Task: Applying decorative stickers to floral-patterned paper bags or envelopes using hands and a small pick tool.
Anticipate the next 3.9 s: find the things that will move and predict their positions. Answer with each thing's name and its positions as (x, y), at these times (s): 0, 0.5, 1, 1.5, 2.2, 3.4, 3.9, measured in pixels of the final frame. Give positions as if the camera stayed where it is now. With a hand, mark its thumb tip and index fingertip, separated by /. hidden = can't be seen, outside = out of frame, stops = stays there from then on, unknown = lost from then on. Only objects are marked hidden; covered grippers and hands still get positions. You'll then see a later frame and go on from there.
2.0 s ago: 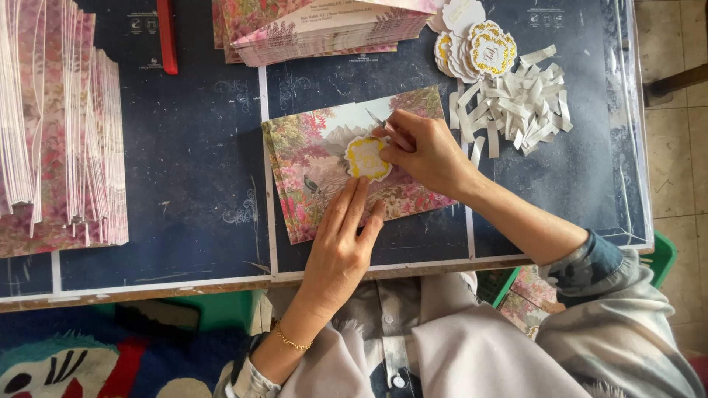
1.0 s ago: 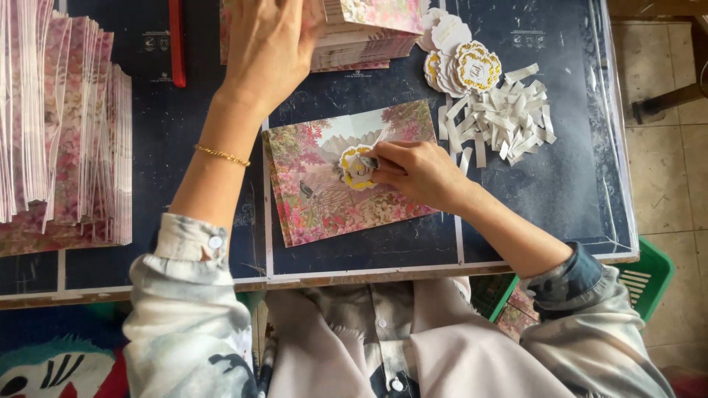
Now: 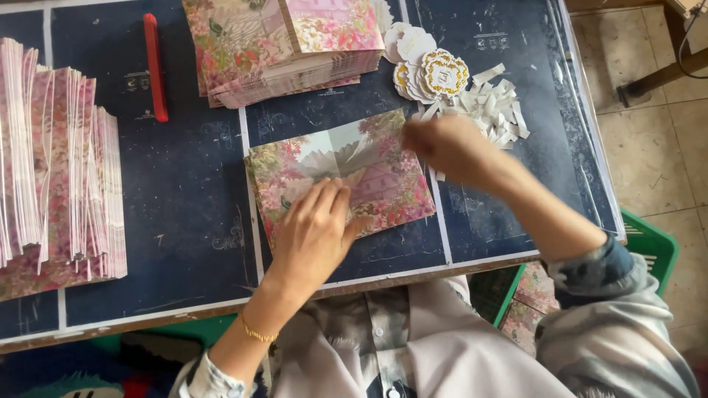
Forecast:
small craft knife: (410, 113) (436, 83) (450, 80) (405, 104) hidden (370, 150) (365, 162)
gold-bordered white sticker: (444, 75) (436, 82) (432, 84) (367, 116) (371, 120) (347, 173) (341, 180)
left hand: (374, 222)/(347, 192) (362, 131)/(349, 147) (362, 129)/(353, 137) (358, 126)/(353, 90) (362, 139)/(362, 98) (313, 101)/(318, 81) (319, 102)/(324, 80)
right hand: (406, 143)/(415, 148) (426, 109)/(447, 92) (450, 82)/(469, 96) (390, 122)/(395, 118) (437, 96)/(418, 61) (363, 170)/(394, 164) (354, 177)/(363, 169)

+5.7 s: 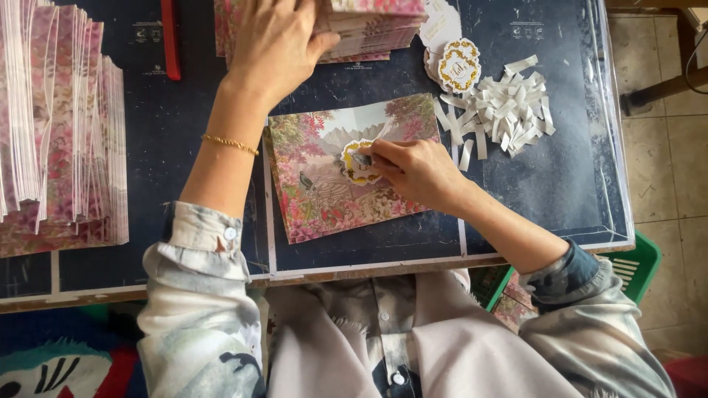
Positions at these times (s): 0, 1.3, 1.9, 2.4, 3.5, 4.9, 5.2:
small craft knife: (374, 161) (421, 146) (466, 65) (471, 68) (437, 99) (382, 136) (383, 135)
gold-bordered white sticker: (459, 69) (459, 69) (460, 66) (460, 65) (403, 115) (356, 161) (356, 160)
right hand: (375, 159)/(372, 155) (406, 164)/(403, 122) (445, 84)/(478, 65) (466, 82)/(477, 86) (448, 121)/(431, 84) (373, 152)/(404, 148) (371, 154)/(376, 144)

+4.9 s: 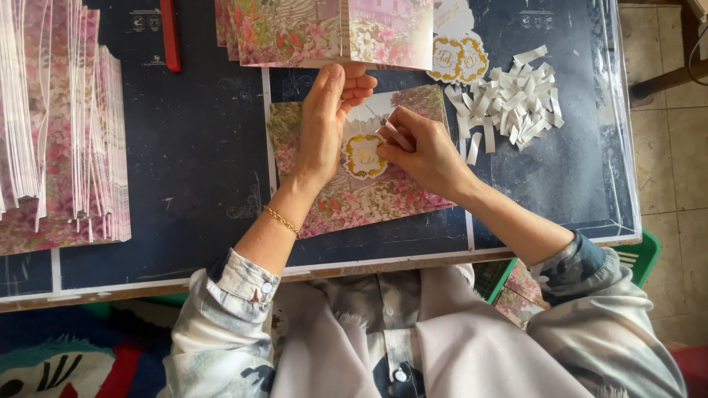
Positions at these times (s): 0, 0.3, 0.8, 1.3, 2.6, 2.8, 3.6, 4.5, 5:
small craft knife: (391, 130) (390, 129) (391, 125) (382, 122) (450, 251) (442, 147) (451, 54) (418, 82) (466, 83)
floral folded card: (335, 30) (335, 30) (335, 30) (335, 30) (377, 150) (369, 156) stops
gold-bordered white sticker: (445, 60) (445, 60) (445, 60) (445, 60) (445, 60) (445, 60) (447, 59) (393, 109) (389, 97)
left hand: (338, 71)/(364, 69) (342, 122)/(352, 92) (347, 161)/(347, 116) (347, 163)/(346, 124) (362, 201)/(367, 159) (381, 229)/(354, 160) (378, 134)/(389, 120) (383, 115)/(375, 112) (389, 122)/(387, 119)
right hand: (380, 146)/(413, 143) (377, 149)/(383, 138) (374, 150)/(375, 132) (379, 152)/(377, 133) (448, 220)/(440, 230) (434, 168)/(435, 132) (443, 84)/(460, 57) (417, 106)/(417, 72) (420, 114)/(403, 74)

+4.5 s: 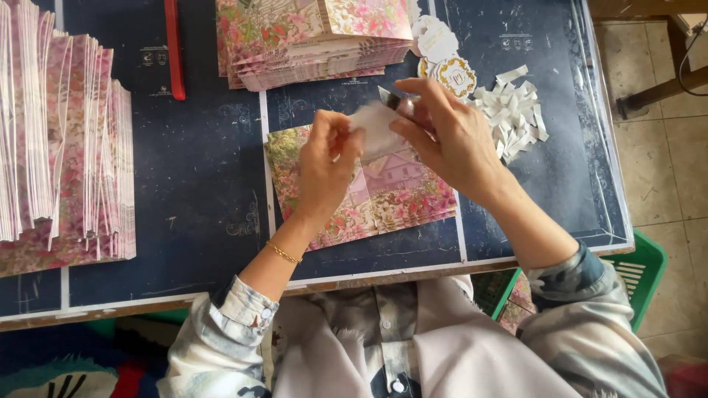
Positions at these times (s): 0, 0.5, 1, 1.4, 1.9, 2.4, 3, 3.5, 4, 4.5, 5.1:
small craft knife: (398, 103) (444, 103) (486, 103) (361, 157) (394, 149) (380, 151) (380, 148) (364, 185) (393, 171) (424, 156) (452, 71)
floral folded card: (314, 22) (314, 22) (314, 22) (314, 22) (314, 22) (314, 22) (314, 22) (318, 25) (369, 145) (359, 161) (359, 172)
gold-bordered white sticker: (374, 128) (369, 118) (363, 113) (366, 124) (362, 170) (359, 170) (358, 170) (358, 168) hidden hidden hidden
left hand: (366, 135)/(360, 132) (373, 141)/(371, 138) (363, 131)/(366, 131) (371, 153)/(372, 146) (334, 132)/(330, 99) (335, 132)/(329, 97) (328, 129)/(323, 96) (326, 72)/(309, 2) (359, 189)/(364, 157) (373, 213)/(346, 148) (376, 153)/(371, 152)
right hand: (399, 125)/(396, 95) (402, 132)/(382, 97) (477, 122)/(474, 98) (375, 145)/(379, 143) (380, 167)/(413, 161) (381, 167)/(377, 151) (384, 166)/(385, 159) (366, 188)/(358, 164) (392, 194)/(379, 188) (418, 176)/(412, 141) (442, 104)/(467, 81)

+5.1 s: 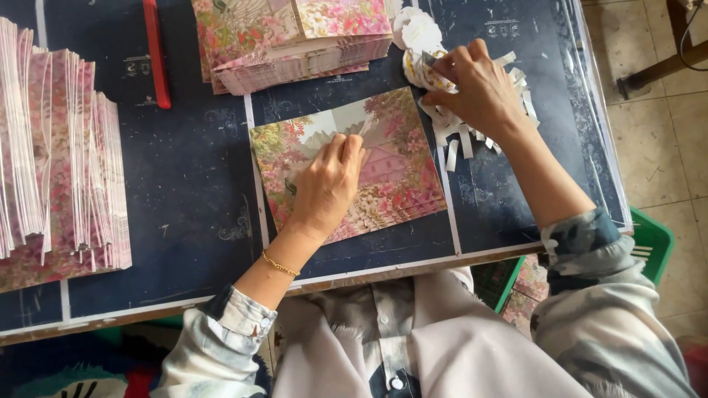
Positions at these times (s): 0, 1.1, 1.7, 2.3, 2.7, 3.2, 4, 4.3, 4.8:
small craft knife: (437, 64) (444, 47) (354, 126) (367, 130) (375, 133) (383, 136) (362, 140) (356, 140) (345, 142)
gold-bordered white sticker: (439, 71) (428, 46) (343, 136) (363, 150) (353, 137) (357, 157) (345, 164) stops
left hand: (362, 151)/(356, 150) (360, 150)/(355, 139) (334, 138)/(334, 125) (343, 165)/(353, 127) (341, 153)/(344, 110) (299, 120)/(305, 94) (316, 147)/(304, 94) (323, 158)/(314, 96) (322, 153)/(313, 94)
right hand: (428, 97)/(452, 73) (458, 47)/(457, 56) (363, 137)/(342, 114) (403, 142)/(377, 119) (421, 126)/(441, 128) (369, 150)/(392, 152) (358, 159)/(357, 141) (359, 159)/(357, 145) (352, 158)/(355, 146)

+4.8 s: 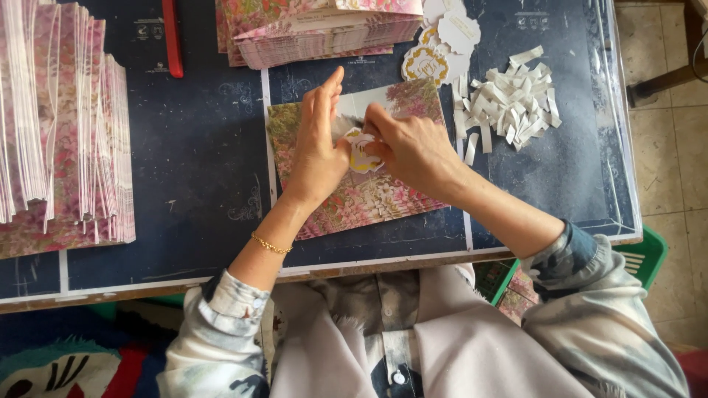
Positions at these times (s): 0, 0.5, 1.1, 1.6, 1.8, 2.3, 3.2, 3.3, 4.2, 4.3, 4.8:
small craft knife: (365, 127) (369, 184) (420, 156) (433, 60) (449, 54) (483, 12) outside (522, 1) (503, 49) (501, 53) (492, 75)
floral folded card: (323, 10) (344, 80) (363, 144) (366, 154) stops
gold-bordered white sticker: hidden hidden hidden hidden hidden (462, 14) outside (458, 20) (384, 85) (387, 88) (385, 91)
right hand: (370, 144)/(375, 132) (373, 172)/(372, 158) (424, 168)/(417, 155) (443, 87)/(426, 50) (446, 72)/(447, 53) (492, 26)/(496, 31) (516, 9)/outside (486, 36)/outside (401, 114)/(376, 79) (416, 105)/(389, 72) (485, 96)/(497, 80)

